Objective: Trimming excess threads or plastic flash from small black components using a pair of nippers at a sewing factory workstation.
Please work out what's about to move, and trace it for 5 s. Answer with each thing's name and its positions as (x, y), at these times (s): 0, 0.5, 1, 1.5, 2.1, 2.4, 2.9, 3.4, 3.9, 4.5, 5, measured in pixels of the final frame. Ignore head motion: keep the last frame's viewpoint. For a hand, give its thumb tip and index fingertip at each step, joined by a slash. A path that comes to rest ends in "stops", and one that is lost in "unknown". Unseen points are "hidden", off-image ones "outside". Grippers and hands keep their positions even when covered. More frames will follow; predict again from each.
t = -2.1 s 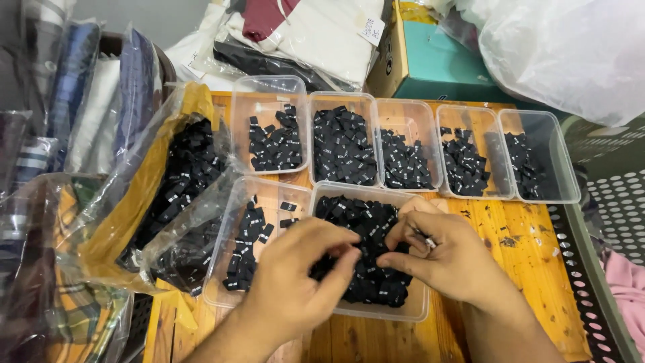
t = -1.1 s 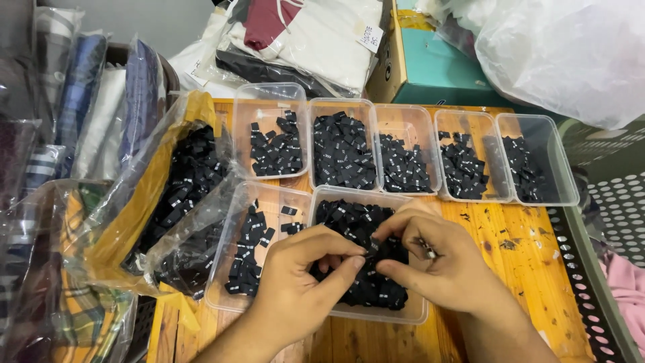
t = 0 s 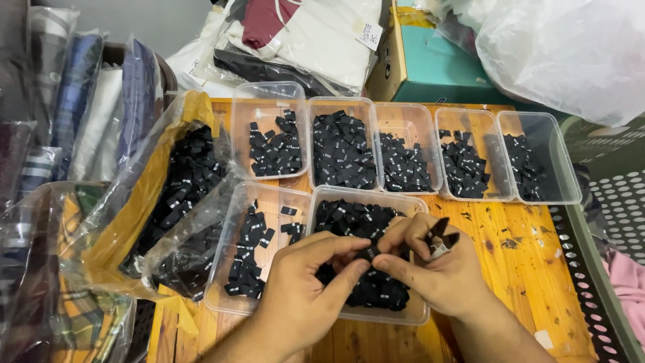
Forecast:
black thread nippers: (437, 245) (428, 251) (385, 249) (389, 254) (369, 261) stops
small black size label: (370, 253) (368, 254) (336, 229) (334, 240) (339, 241) (337, 245) (335, 245) (335, 245) (335, 244) (336, 243) (344, 247)
left hand: (365, 263)/(370, 244) (360, 258)/(365, 250) (331, 237)/(331, 236) (333, 249)/(326, 250) (335, 250)/(315, 236) (333, 252)/(314, 240) (333, 253)/(313, 241) (333, 253)/(311, 241) (334, 253)/(313, 241) (334, 252)/(315, 241) (343, 257)/(324, 246)
right hand: (379, 259)/(425, 256) (378, 258)/(418, 260) (391, 261)/(376, 249) (389, 263)/(380, 242) (370, 274)/(361, 257) (368, 277)/(364, 256) (366, 275)/(361, 257) (366, 274)/(361, 256) (366, 274)/(361, 258) (375, 269)/(366, 256) (372, 272)/(366, 257)

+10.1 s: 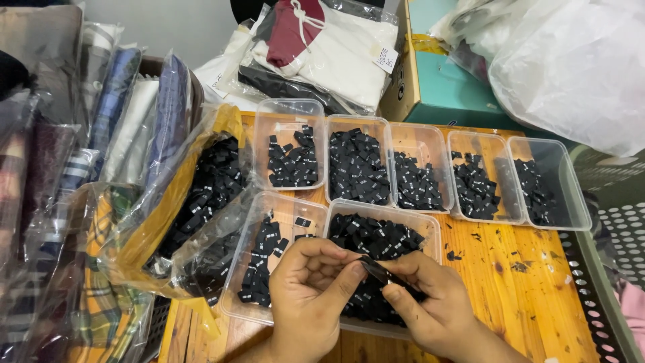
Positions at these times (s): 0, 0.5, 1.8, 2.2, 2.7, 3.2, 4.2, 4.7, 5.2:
black thread nippers: (390, 279) (391, 278) (433, 244) (423, 260) (429, 273) (430, 277) (409, 272) (401, 273) (396, 275)
small black size label: (362, 259) (365, 260) (390, 276) (396, 272) hidden hidden (377, 270) (375, 262) (373, 263)
left hand: (361, 268)/(342, 257) (363, 269)/(344, 258) (387, 283)/(386, 268) (390, 282)/(393, 266) (388, 293)/(387, 297) (370, 297)/(391, 299) (372, 271)/(370, 269) (370, 266)/(373, 257) (372, 271)/(372, 264)
right hand: (388, 288)/(381, 272) (388, 288)/(381, 274) (413, 252)/(413, 260) (402, 262)/(402, 267) (404, 277)/(394, 274) (397, 278)/(398, 287) (420, 271)/(384, 271) (403, 281)/(389, 275) (398, 285)/(381, 287)

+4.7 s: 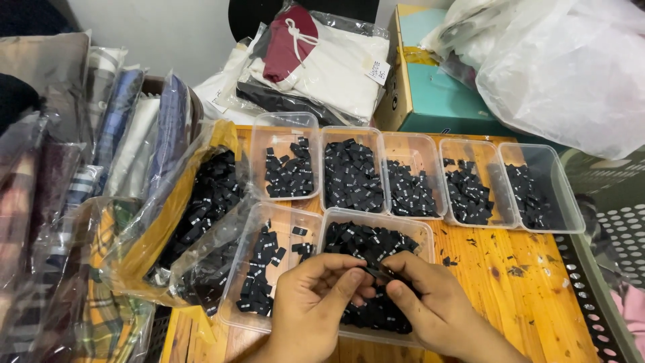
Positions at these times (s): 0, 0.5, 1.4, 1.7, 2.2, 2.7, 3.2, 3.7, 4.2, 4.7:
left hand: (360, 272)/(363, 264) (362, 277)/(362, 271) (359, 279)/(360, 274) (360, 280)/(360, 276) (361, 279)/(362, 277) (360, 280)/(362, 278) (360, 280)/(361, 276) (361, 281)/(364, 279) stops
right hand: (392, 286)/(380, 281) (385, 290)/(372, 293) stops

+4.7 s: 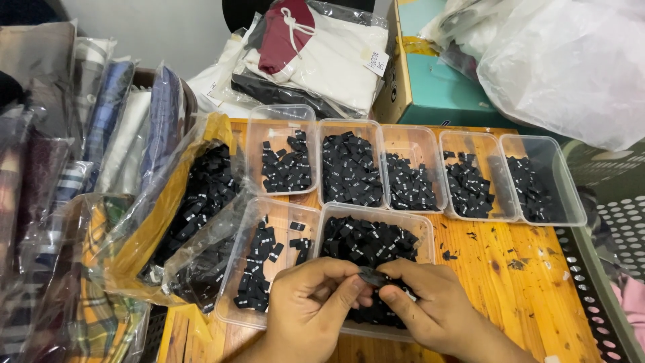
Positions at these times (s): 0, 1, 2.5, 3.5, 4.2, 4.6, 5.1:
black thread nippers: (385, 281) (402, 253) (383, 280) stops
left hand: (362, 278)/(366, 278) (359, 274)/(362, 263) (355, 276)/(358, 269) stops
right hand: (386, 292)/(371, 286) (407, 261)/(386, 265) (384, 292)/(370, 281) stops

